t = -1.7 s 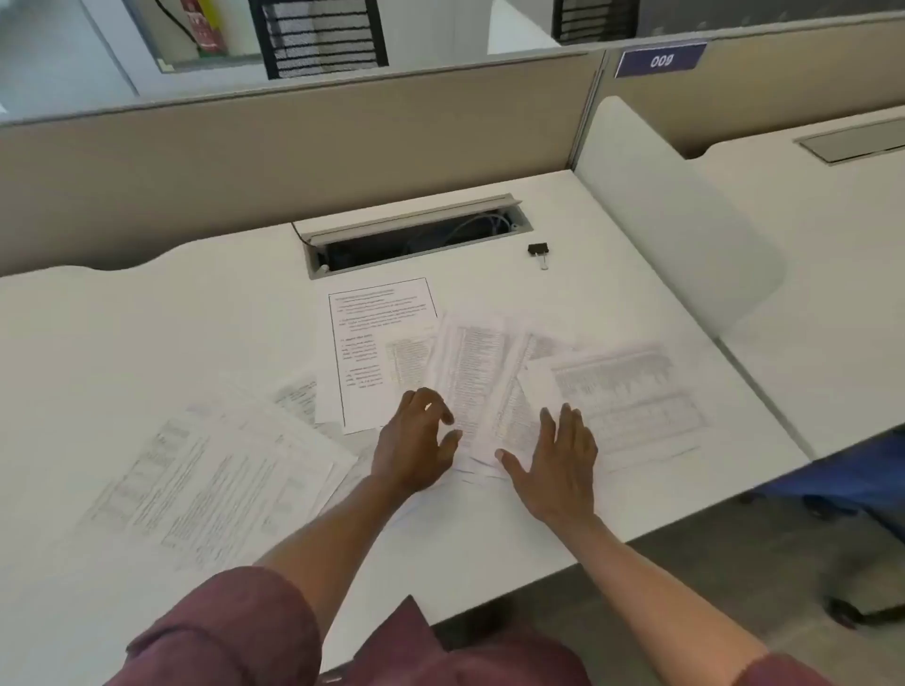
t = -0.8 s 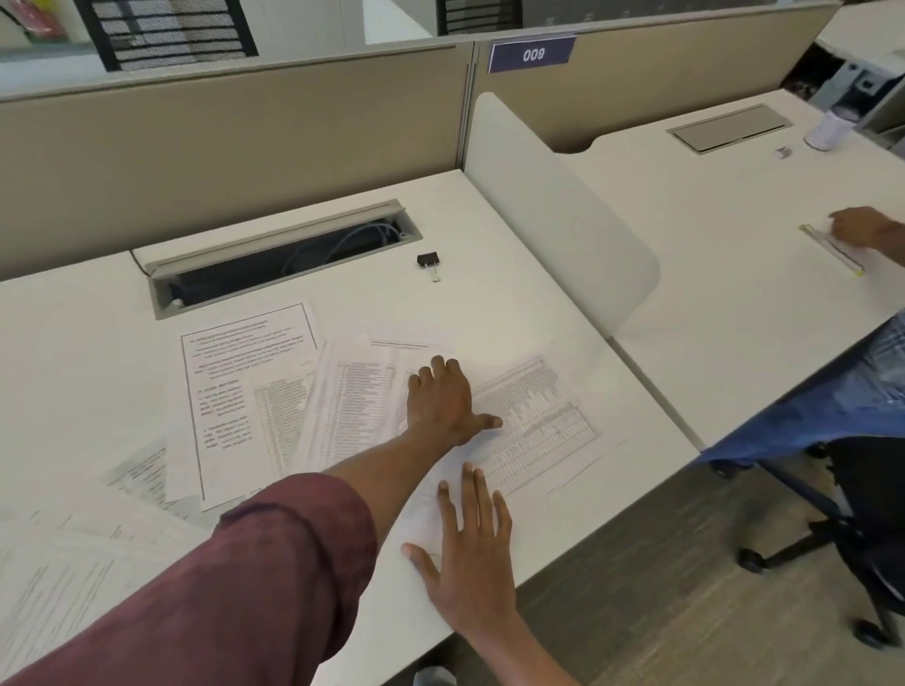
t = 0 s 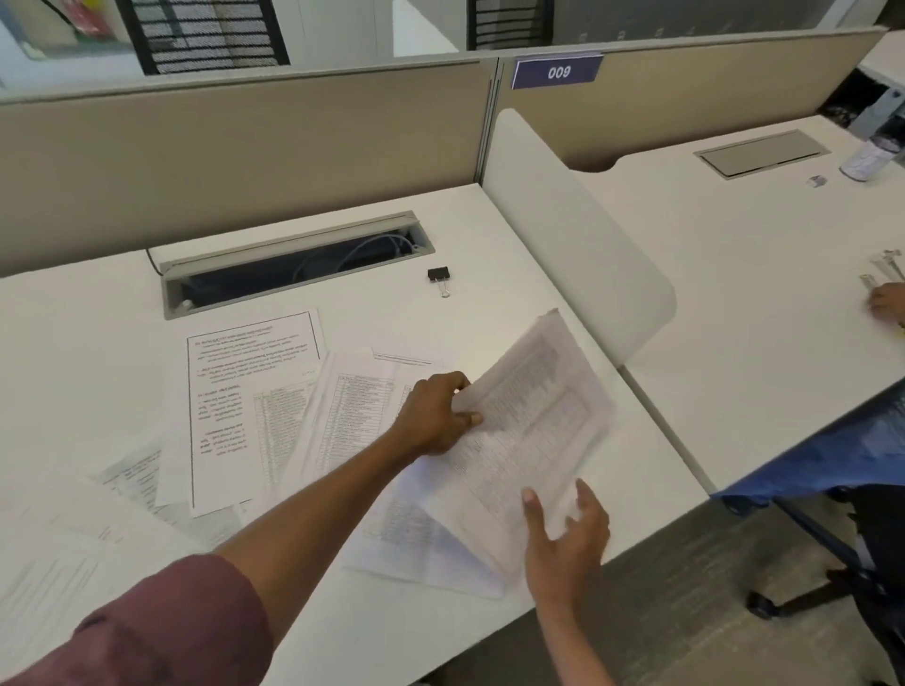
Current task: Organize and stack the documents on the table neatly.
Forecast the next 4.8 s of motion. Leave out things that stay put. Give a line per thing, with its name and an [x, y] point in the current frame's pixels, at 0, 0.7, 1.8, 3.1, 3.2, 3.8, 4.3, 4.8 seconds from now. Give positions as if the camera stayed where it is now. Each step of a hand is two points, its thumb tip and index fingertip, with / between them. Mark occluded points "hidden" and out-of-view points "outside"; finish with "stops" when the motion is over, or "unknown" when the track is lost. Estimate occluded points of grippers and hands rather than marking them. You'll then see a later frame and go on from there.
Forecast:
printed table sheets (paper stack): [520, 441] [497, 429] [471, 505] [378, 487] [375, 487] [397, 433] [427, 389] [429, 396]
white sheet with printed table: [417, 523] [417, 523] [411, 433] hidden hidden hidden hidden hidden
white sheets with printed lists: [346, 421] [346, 421] [333, 454] [338, 402] [337, 400] hidden hidden hidden
left hand: [479, 415]/[469, 401] [427, 449]/[419, 406] [424, 462]/[377, 443] [343, 427]/[302, 426] [342, 428]/[316, 431] [346, 420]/[337, 406] [373, 401]/[357, 379] [366, 424]/[364, 410]
right hand: [527, 488]/[573, 483] [515, 459]/[531, 424] [477, 478]/[491, 469] [432, 479]/[449, 441] [430, 479]/[447, 440] [449, 438]/[462, 414] [445, 414]/[458, 386] [437, 426]/[458, 402]

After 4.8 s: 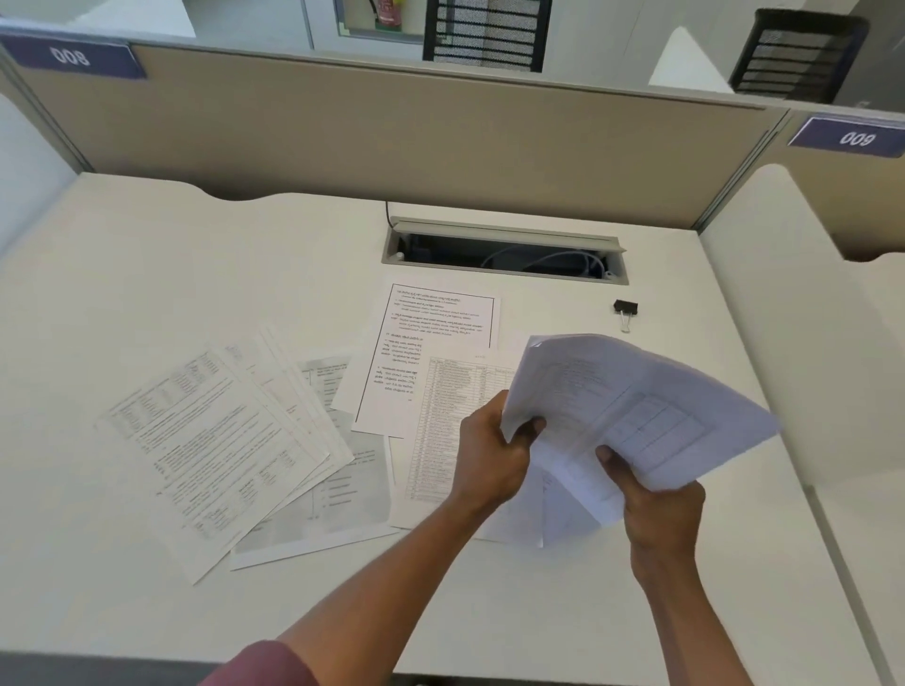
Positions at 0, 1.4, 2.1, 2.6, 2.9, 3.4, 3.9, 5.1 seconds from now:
printed table sheets (paper stack): [615, 421] [474, 451] [483, 456] [425, 469] [398, 504] [407, 511] [418, 511] [442, 448]
off-white sheet with table: [445, 431] [445, 431] [445, 431] [445, 431] [445, 431] [443, 381] [450, 388] [443, 323]
sheet with diagram: [552, 512] [552, 512] [552, 512] [552, 512] [553, 422] [525, 404] [502, 379] [480, 331]
left hand: [532, 419]/[533, 406] [444, 453]/[417, 426] [448, 430]/[434, 420] [389, 442]/[395, 419] [369, 461]/[375, 446] [374, 480]/[380, 459] [386, 484]/[393, 459] [416, 429]/[400, 411]
right hand: [599, 454]/[626, 440] [499, 460]/[537, 436] [506, 448]/[527, 442] [573, 446]/[599, 442] [562, 425]/[607, 402] [499, 399]/[549, 368] [486, 408]/[516, 367] [535, 380]/[500, 355]

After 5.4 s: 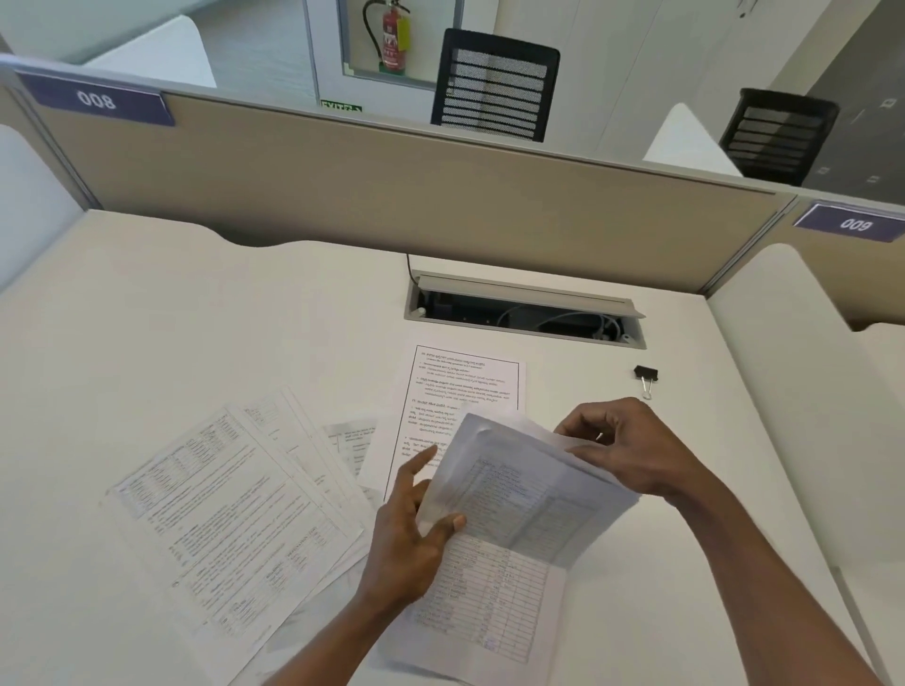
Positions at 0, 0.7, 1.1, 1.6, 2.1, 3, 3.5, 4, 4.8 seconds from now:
printed table sheets (paper stack): [498, 545] [439, 533] [424, 509] [426, 498] [426, 513] [390, 563] [248, 627] [199, 624] [214, 633]
text sheet with black border: [450, 406] [450, 406] [453, 395] [453, 392] [461, 396] [368, 429] [261, 450] [214, 461] [237, 479]
bunch of printed text sheets: [238, 526] [238, 526] [238, 526] [238, 526] [238, 526] [238, 526] [238, 526] [211, 442] [234, 453]
left hand: [463, 515]/[438, 452] [390, 510]/[389, 495] [375, 497]/[370, 479] [377, 482]/[373, 480] [384, 489]/[379, 472] [339, 537]/[324, 536] [163, 629]/[152, 587] [127, 626]/[120, 591] [143, 637]/[141, 604]
right hand: [563, 450]/[557, 446] [483, 376]/[487, 361] [442, 388]/[461, 335] [450, 398]/[467, 357] [473, 385]/[459, 369] [374, 433]/[383, 446] [298, 419]/[315, 415] [302, 413]/[309, 392] [300, 454]/[277, 448]

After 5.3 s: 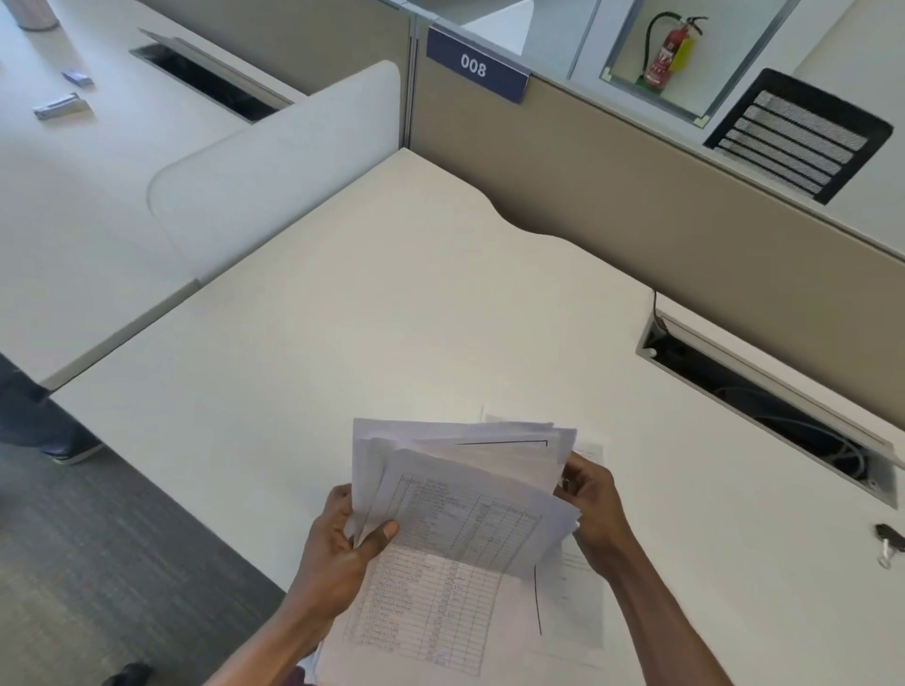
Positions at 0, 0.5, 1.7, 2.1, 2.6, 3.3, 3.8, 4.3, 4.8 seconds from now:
printed table sheets (paper stack): [445, 559] [482, 581] [542, 552] [544, 547] [623, 523] [658, 492] [658, 509] [644, 499] [650, 484]
text sheet with black border: [509, 446] [587, 495] hidden hidden hidden hidden hidden hidden hidden
bunch of printed text sheets: [488, 426] [551, 450] hidden hidden hidden hidden hidden hidden hidden
greyish printed form sheet: [568, 594] [568, 594] [614, 445] [622, 445] hidden hidden hidden hidden hidden
left hand: [395, 524]/[392, 498] [426, 530]/[405, 492] [543, 488]/[484, 465] [531, 486]/[502, 472] [594, 476]/[592, 440] [599, 464]/[598, 437] [603, 483]/[605, 453] [599, 483]/[601, 459] [602, 472]/[605, 451]
right hand: [533, 485]/[527, 452] [576, 555]/[568, 516] [583, 553]/[622, 527] [587, 545]/[621, 527] [670, 522]/[683, 491] [659, 535]/[693, 510] [668, 551]/[693, 529] [666, 542]/[693, 518] [665, 532]/[690, 532]

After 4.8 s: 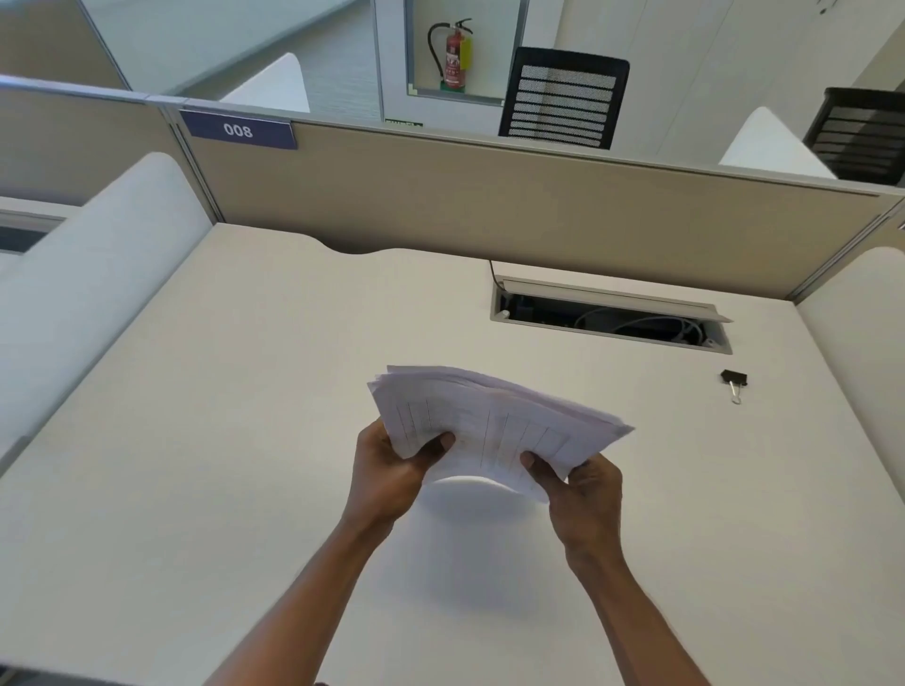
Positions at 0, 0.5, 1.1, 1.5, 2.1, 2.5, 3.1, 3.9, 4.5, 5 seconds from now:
printed table sheets (paper stack): [492, 429] [501, 453] [484, 451] [508, 446] [517, 447] [501, 416] [500, 423] [495, 420] [497, 416] [531, 466]
left hand: [449, 438]/[440, 419] [454, 443]/[454, 420] [463, 445]/[461, 416] [463, 435]/[465, 419] [463, 443]/[466, 428] [449, 424]/[447, 418] [454, 438]/[450, 424] [447, 446]/[444, 434] [451, 465]/[448, 449] [480, 399]/[411, 308]
right hand: [525, 462]/[537, 452] [567, 443]/[656, 372] [447, 477]/[501, 370] [504, 434]/[600, 341] [546, 460]/[560, 440] [531, 441]/[538, 424] [516, 450]/[522, 446] [510, 454]/[517, 447] [517, 473]/[525, 470] [573, 486]/[580, 478]

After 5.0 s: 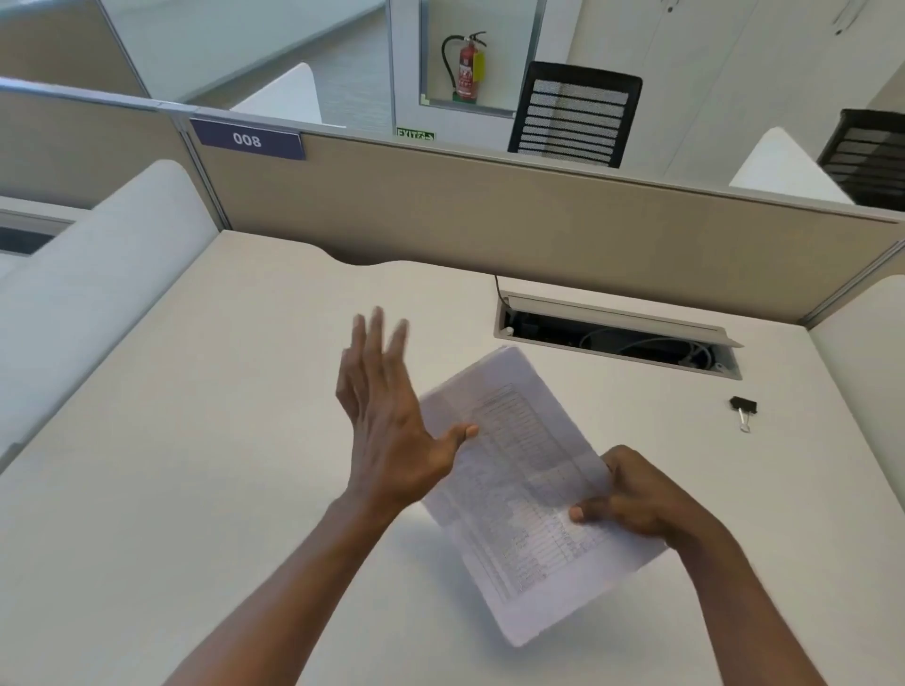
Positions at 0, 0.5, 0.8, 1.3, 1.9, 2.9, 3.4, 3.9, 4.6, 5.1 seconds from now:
printed table sheets (paper stack): [530, 495] [514, 503] [535, 481] [521, 445] [520, 451] [523, 455] [501, 485] [495, 528] [485, 541] [483, 541]
left hand: [479, 427]/[410, 330] [456, 474]/[457, 464] [455, 458]/[458, 451] [449, 451]/[453, 442] [445, 456]/[435, 428] [440, 441]/[431, 437] [428, 424]/[441, 429] [455, 444]/[464, 455] [445, 451]/[434, 460] [447, 464]/[435, 436]
right hand: [574, 519]/[581, 510] [585, 517]/[606, 507] [620, 509]/[622, 486] [563, 475]/[587, 455] [565, 491]/[587, 469] [537, 532]/[550, 499] [522, 553]/[543, 525] [548, 500]/[553, 485] [531, 503]/[547, 503] [530, 507]/[554, 455]

